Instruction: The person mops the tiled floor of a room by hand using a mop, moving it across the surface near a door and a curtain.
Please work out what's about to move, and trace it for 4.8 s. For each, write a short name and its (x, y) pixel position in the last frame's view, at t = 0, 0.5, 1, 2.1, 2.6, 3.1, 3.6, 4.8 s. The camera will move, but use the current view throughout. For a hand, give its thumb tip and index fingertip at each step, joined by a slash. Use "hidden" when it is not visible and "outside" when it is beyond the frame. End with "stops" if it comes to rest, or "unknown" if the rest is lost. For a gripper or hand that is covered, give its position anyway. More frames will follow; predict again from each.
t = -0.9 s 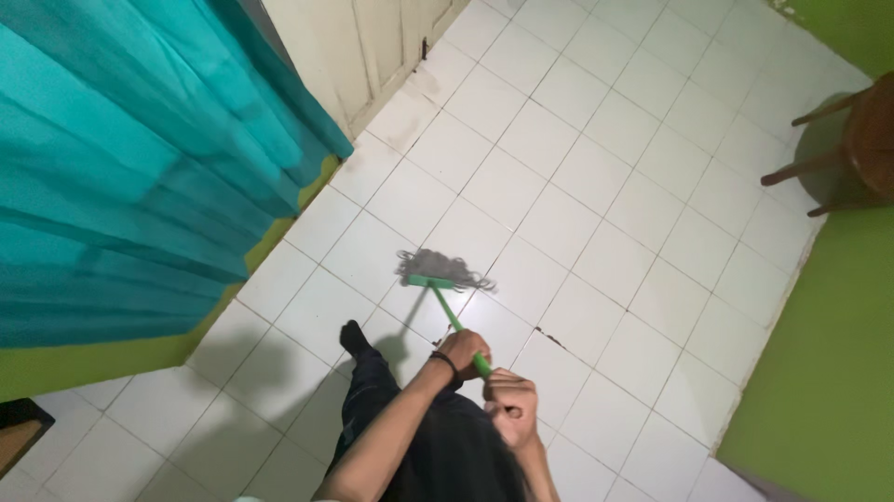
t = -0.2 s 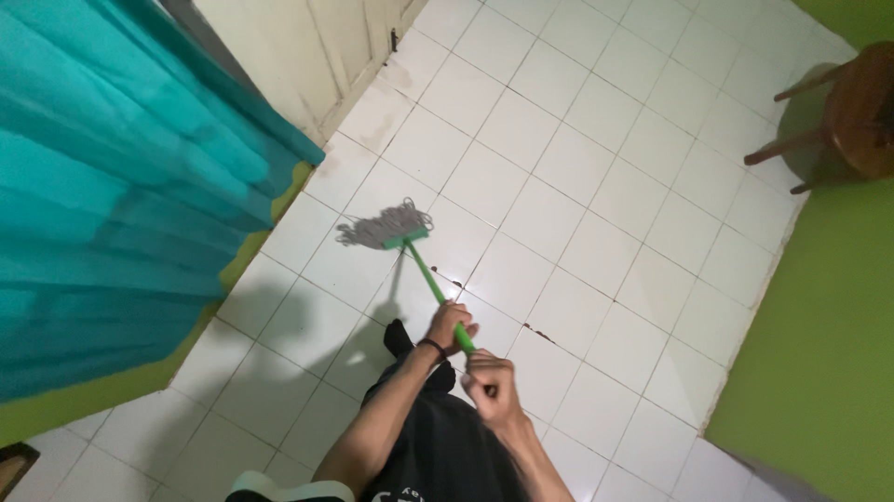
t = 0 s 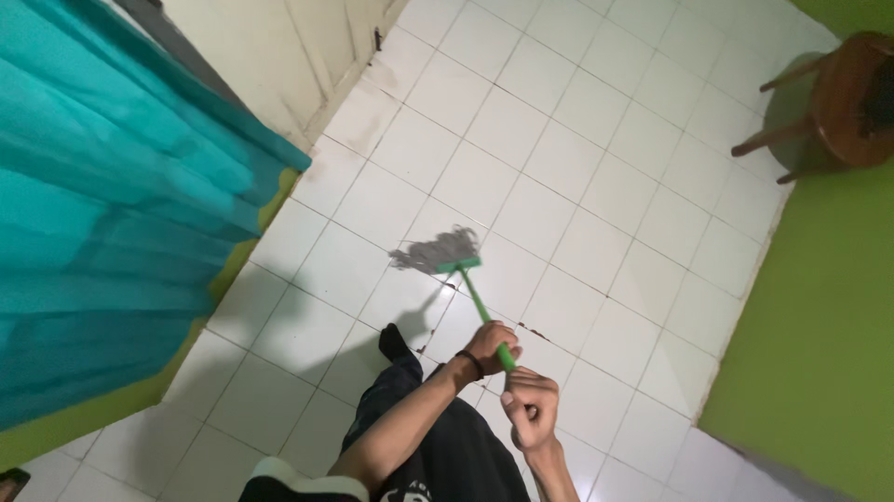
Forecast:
green-handled string mop: (469, 284) (495, 265) (395, 247) (535, 260) (435, 229) (460, 234) (570, 261) (481, 222)
left hand: (516, 348)/(499, 352) (543, 339)/(533, 342) (455, 291)/(450, 301) (542, 317)/(528, 321) (483, 291)/(473, 297) (514, 301)/(498, 303) (568, 324)/(560, 321) (524, 288)/(509, 288)
right hand: (504, 398)/(521, 411) (559, 367)/(570, 375) (480, 325)/(490, 331) (527, 353)/(543, 350) (502, 351)/(509, 344) (525, 352)/(532, 350) (580, 346)/(584, 349) (535, 319)/(548, 324)

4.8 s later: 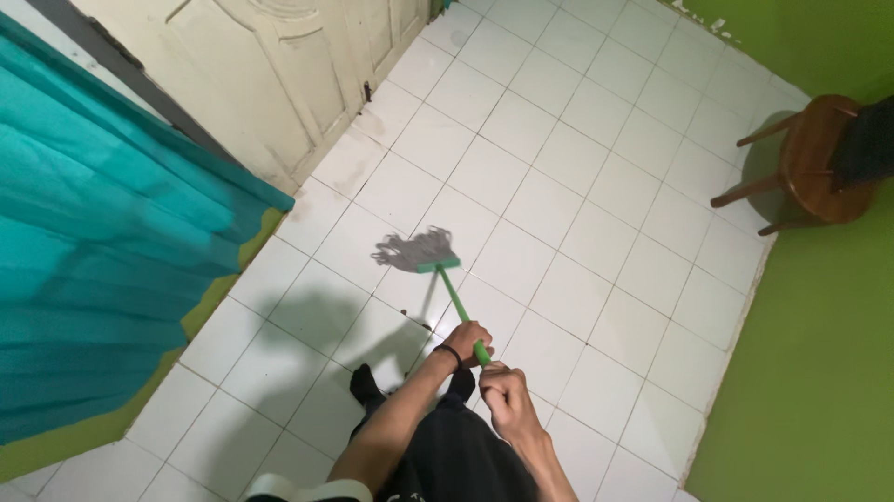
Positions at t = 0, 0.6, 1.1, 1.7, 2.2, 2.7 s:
green-handled string mop: (447, 282) (397, 270) (369, 290) (313, 325) (237, 303) (276, 315)
left hand: (492, 346)/(477, 346) (440, 328)/(438, 331) (433, 336)/(420, 341) (382, 343)/(372, 354) (333, 341)/(329, 352) (363, 343)/(353, 355)
right hand: (487, 392)/(501, 397) (435, 386)/(445, 382) (413, 393)/(424, 391) (341, 409)/(358, 402) (311, 419)/(326, 406) (336, 399)/(357, 405)

